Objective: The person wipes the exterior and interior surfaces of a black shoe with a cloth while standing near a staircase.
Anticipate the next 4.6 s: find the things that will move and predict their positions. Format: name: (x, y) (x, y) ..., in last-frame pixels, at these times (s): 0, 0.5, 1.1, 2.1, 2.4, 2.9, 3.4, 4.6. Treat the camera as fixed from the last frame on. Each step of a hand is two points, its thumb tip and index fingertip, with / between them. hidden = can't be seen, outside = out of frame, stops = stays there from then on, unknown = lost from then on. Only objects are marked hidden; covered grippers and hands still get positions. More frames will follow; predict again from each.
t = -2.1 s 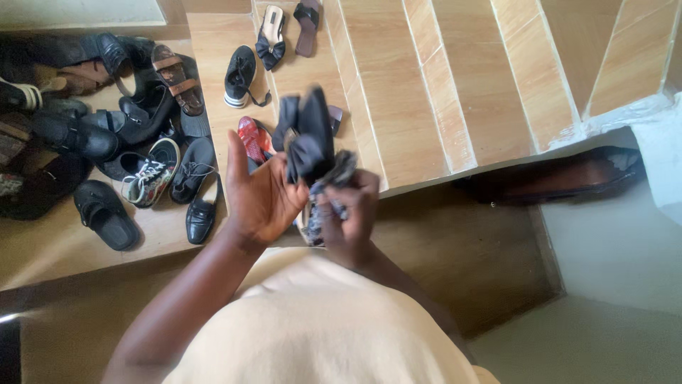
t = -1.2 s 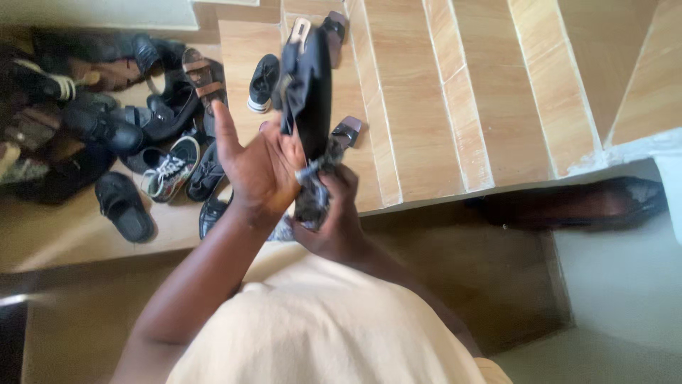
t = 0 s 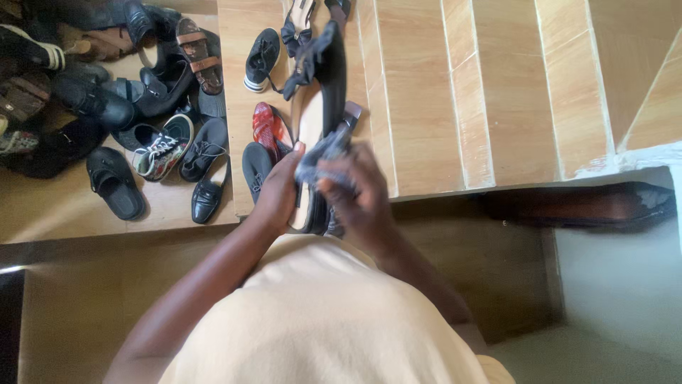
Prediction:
black slingback shoe with bow: (318, 126) (308, 125) (307, 132) (299, 106) (285, 139) (272, 142) (279, 125) (289, 135)
blue-grey patterned cloth: (325, 162) (320, 154) (324, 193) (339, 215) (331, 220) (328, 214) (332, 199) (346, 196)
left hand: (296, 147)/(320, 155) (291, 140)/(313, 149) (296, 145)/(320, 155) (306, 165)/(302, 120) (296, 166)/(319, 141) (299, 177)/(323, 137) (305, 176)/(327, 162) (295, 183)/(315, 174)
right hand: (322, 185)/(322, 167) (311, 162)/(314, 138) (314, 196)/(315, 177) (376, 161)/(360, 137) (371, 179)/(347, 144) (346, 188)/(341, 169) (325, 228)/(324, 185) (348, 168)/(355, 175)

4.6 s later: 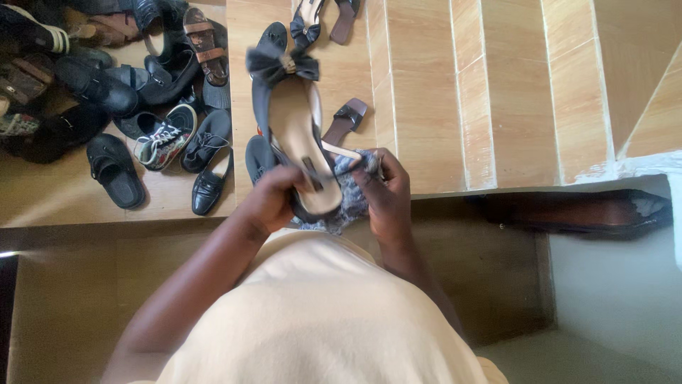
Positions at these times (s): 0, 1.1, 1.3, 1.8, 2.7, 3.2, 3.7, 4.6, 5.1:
black slingback shoe with bow: (295, 130) (243, 145) (235, 142) (240, 144) (283, 146) (252, 126) (276, 117) (314, 116) (290, 114)
blue-grey patterned cloth: (350, 194) (343, 174) (337, 179) (310, 189) (347, 195) (314, 215) (304, 194) (308, 136) (310, 190)
left hand: (299, 179)/(319, 171) (283, 143)/(313, 133) (290, 150)/(304, 138) (296, 153)/(311, 147) (290, 148)/(321, 143) (250, 132)/(287, 116) (278, 144)/(297, 154) (279, 138)/(310, 144) (240, 108)/(292, 107)
right hand: (353, 166)/(360, 173) (329, 176)/(344, 163) (336, 179)/(348, 161) (305, 210)/(312, 165) (357, 168)/(353, 150) (320, 223)/(318, 207) (302, 216)/(309, 200) (320, 176)/(305, 158) (331, 192)/(301, 180)

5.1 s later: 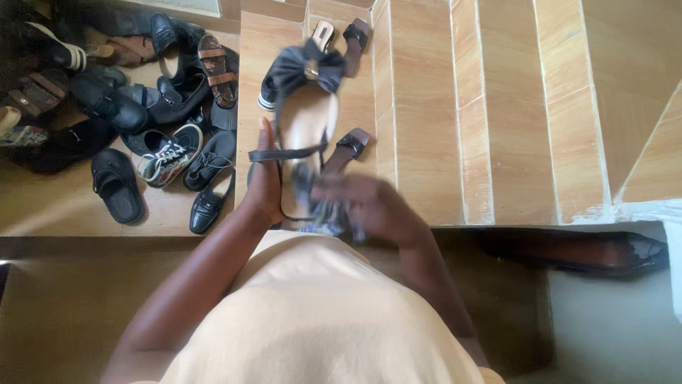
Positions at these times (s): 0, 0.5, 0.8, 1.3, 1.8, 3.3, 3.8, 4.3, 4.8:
black slingback shoe with bow: (305, 130) (297, 132) (303, 133) (327, 181) (315, 199) (321, 223) (317, 192) (314, 191) (305, 190)
blue-grey patterned cloth: (320, 203) (366, 201) (333, 219) (316, 222) (339, 219) (360, 224) (340, 214) (346, 209) (331, 219)
left hand: (259, 123)/(306, 124) (278, 147)/(296, 150) (284, 158)/(299, 139) (296, 166)/(296, 151) (304, 225)/(306, 185) (307, 245)/(325, 209) (312, 216)/(313, 183) (304, 213)/(314, 183) (296, 207)/(293, 183)
right hand: (340, 205)/(313, 193) (391, 170)/(377, 168) (318, 220)/(345, 151) (330, 201)/(342, 175) (325, 220)/(342, 171) (336, 256)/(346, 218) (324, 228)/(327, 190) (322, 208)/(340, 184) (329, 214)/(342, 193)

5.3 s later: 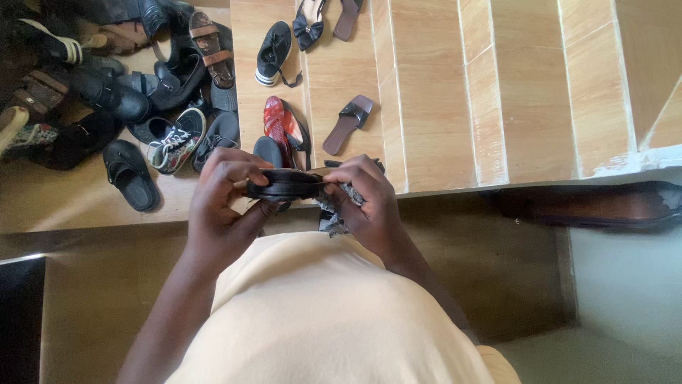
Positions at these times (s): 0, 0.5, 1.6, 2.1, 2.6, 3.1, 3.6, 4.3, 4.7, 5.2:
black slingback shoe with bow: (290, 183) (297, 179) (307, 118) (264, 99) (263, 106) (239, 103) (221, 106) (200, 114) (246, 113) (241, 112)
blue-grey patterned cloth: (337, 209) (324, 204) (324, 155) (279, 186) (301, 145) (303, 168) (268, 198) (277, 202) (279, 176) (273, 204)
left hand: (280, 199)/(261, 179) (280, 206)/(271, 189) (258, 155)/(303, 148) (227, 140)/(271, 128) (225, 144)/(274, 129) (186, 149)/(256, 125) (163, 154)/(256, 125) (157, 166)/(231, 129) (196, 163)/(263, 135) (186, 158)/(264, 136)
right hand: (332, 189)/(330, 180) (324, 210)/(320, 172) (329, 146)/(352, 141) (295, 212)/(278, 203) (322, 155)/(298, 138) (341, 175)/(308, 147) (300, 220)/(269, 216) (299, 227)/(263, 210) (297, 198)/(261, 168) (301, 227)/(268, 211)

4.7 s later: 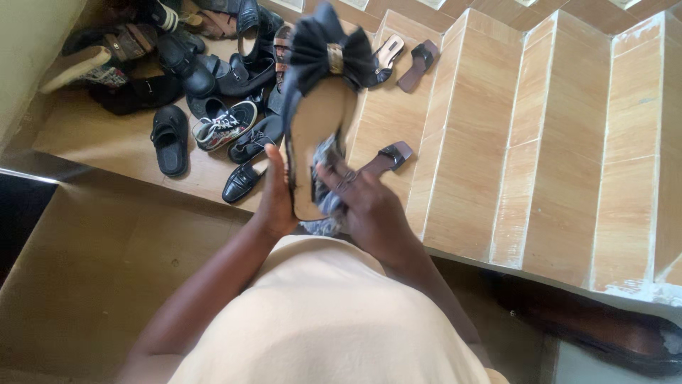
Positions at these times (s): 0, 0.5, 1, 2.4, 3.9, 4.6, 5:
black slingback shoe with bow: (318, 119) (315, 117) (346, 134) (406, 195) (361, 149) (369, 155) (371, 150)
blue-grey patterned cloth: (328, 181) (315, 204) (369, 170) (381, 247) (382, 159) (411, 154) (396, 162)
left hand: (262, 146)/(322, 143) (256, 138)/(324, 144) (289, 150)/(341, 160) (417, 166)/(428, 139) (331, 131)/(370, 134) (337, 140)/(376, 153) (342, 148)/(372, 151)
right hand: (335, 207)/(317, 168) (332, 233)/(310, 208) (381, 192)/(370, 151) (415, 177)/(465, 175) (380, 170)/(395, 150) (406, 165)/(415, 150) (378, 175)/(387, 145)

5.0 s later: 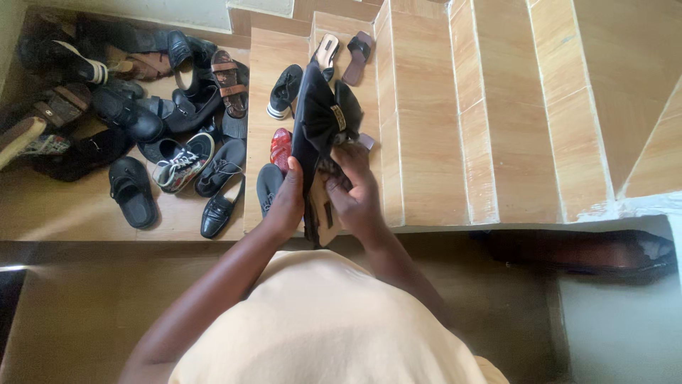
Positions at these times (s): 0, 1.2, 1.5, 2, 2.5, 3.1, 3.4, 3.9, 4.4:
black slingback shoe with bow: (320, 155) (305, 153) (319, 154) (268, 137) (286, 151) (269, 147) (266, 144) (280, 150) (262, 152)
blue-grey patterned cloth: (341, 162) (323, 161) (315, 157) (326, 229) (309, 186) (306, 218) (297, 204) (300, 196) (303, 227)
left hand: (290, 161)/(323, 155) (266, 146)/(308, 141) (280, 143)/(319, 142) (212, 126)/(282, 121) (237, 133)/(294, 129) (217, 135)/(281, 129) (213, 134)/(280, 130) (232, 133)/(284, 133) (211, 131)/(273, 125)
right hand: (329, 178)/(328, 149) (332, 195)/(320, 170) (328, 195)/(307, 168) (352, 242)/(320, 234) (332, 211)/(302, 190) (329, 237)/(305, 217) (322, 230)/(296, 207) (326, 215)/(296, 193) (322, 243)/(299, 233)

